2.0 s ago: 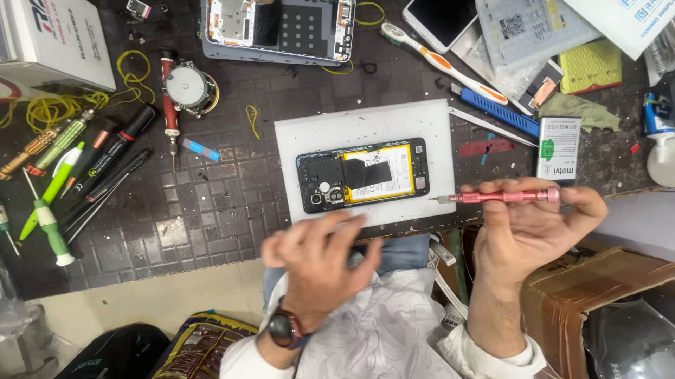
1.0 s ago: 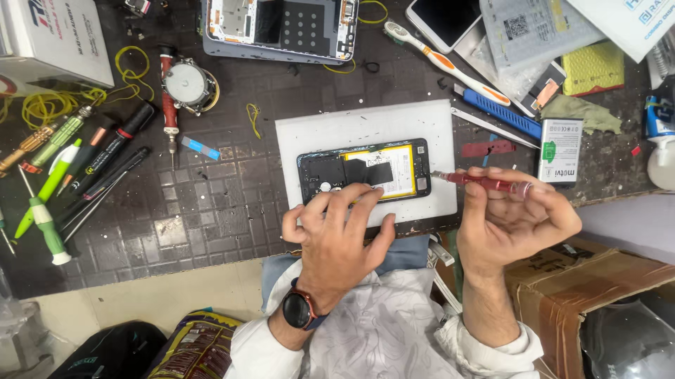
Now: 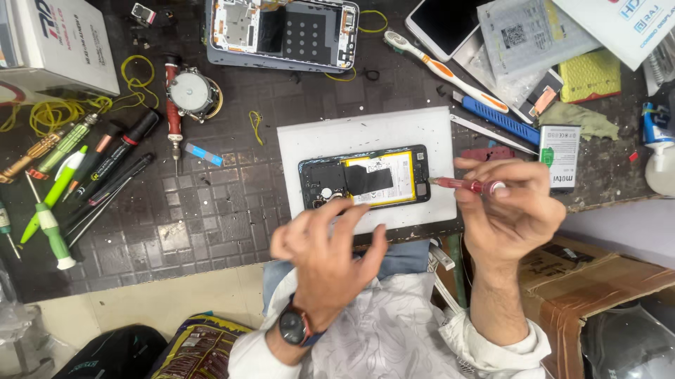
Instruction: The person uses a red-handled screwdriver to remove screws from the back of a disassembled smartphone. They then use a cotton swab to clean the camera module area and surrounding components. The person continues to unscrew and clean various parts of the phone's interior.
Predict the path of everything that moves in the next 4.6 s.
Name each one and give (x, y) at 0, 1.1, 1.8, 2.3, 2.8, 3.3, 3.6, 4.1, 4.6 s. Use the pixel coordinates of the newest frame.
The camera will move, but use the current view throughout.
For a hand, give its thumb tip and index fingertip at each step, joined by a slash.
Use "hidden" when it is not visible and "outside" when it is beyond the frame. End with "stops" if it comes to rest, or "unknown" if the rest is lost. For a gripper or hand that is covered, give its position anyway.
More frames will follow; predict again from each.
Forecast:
red metal precision screwdriver: (468, 185) (468, 186) (456, 191) (452, 188) (458, 185) (460, 183) (471, 174) stops
left hand: (380, 225)/(361, 208) (301, 231)/(292, 233) (292, 230)/(280, 234) (292, 229)/(279, 235) (291, 229)/(280, 232) (293, 229)/(281, 232) (305, 236)/(280, 226) (370, 221)/(353, 207) (330, 210)/(318, 209)
right hand: (463, 185)/(504, 185) (461, 186)/(511, 191) (448, 189)/(497, 188) (445, 192)/(490, 187) (443, 189)/(499, 183) (448, 186)/(507, 184) (461, 178)/(521, 173) (468, 169)/(521, 174) (465, 169)/(519, 176)

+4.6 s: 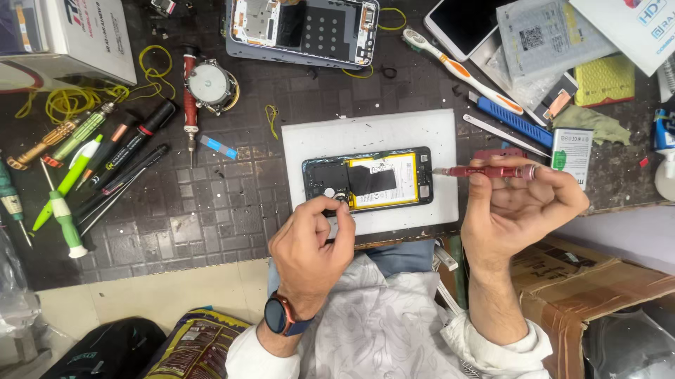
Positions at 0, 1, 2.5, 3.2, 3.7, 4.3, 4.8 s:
red metal precision screwdriver: (487, 172) (460, 169) (468, 173) (474, 171) (472, 177) (471, 174) (476, 169)
right hand: (480, 170)/(535, 178) (457, 169)/(492, 165) (469, 172)/(514, 170) (478, 173)/(519, 172) (465, 180)/(513, 180) (459, 181)/(516, 176) (477, 172)/(524, 171)

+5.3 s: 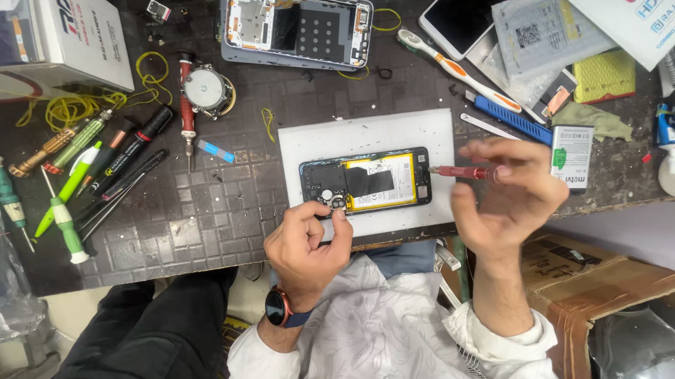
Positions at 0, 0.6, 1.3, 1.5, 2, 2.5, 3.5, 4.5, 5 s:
red metal precision screwdriver: (468, 173) (470, 167) (491, 177) (491, 181) (482, 180) (470, 184) (474, 182) (477, 190) (476, 190)
left hand: (339, 209)/(322, 209) (339, 209)/(322, 209) (342, 210)/(328, 209) (341, 210)/(330, 211) (343, 209)/(331, 208) (342, 210)/(331, 209) (343, 210)/(330, 209) (354, 217)/(335, 212) (353, 217)/(334, 211)
right hand: (460, 176)/(514, 173) (466, 164)/(515, 159) (469, 174)/(534, 175) (471, 174)/(537, 177) (459, 180)/(524, 178) (463, 189)/(504, 185) (470, 180)/(525, 173) (476, 189)/(523, 185) (474, 189)/(522, 187)

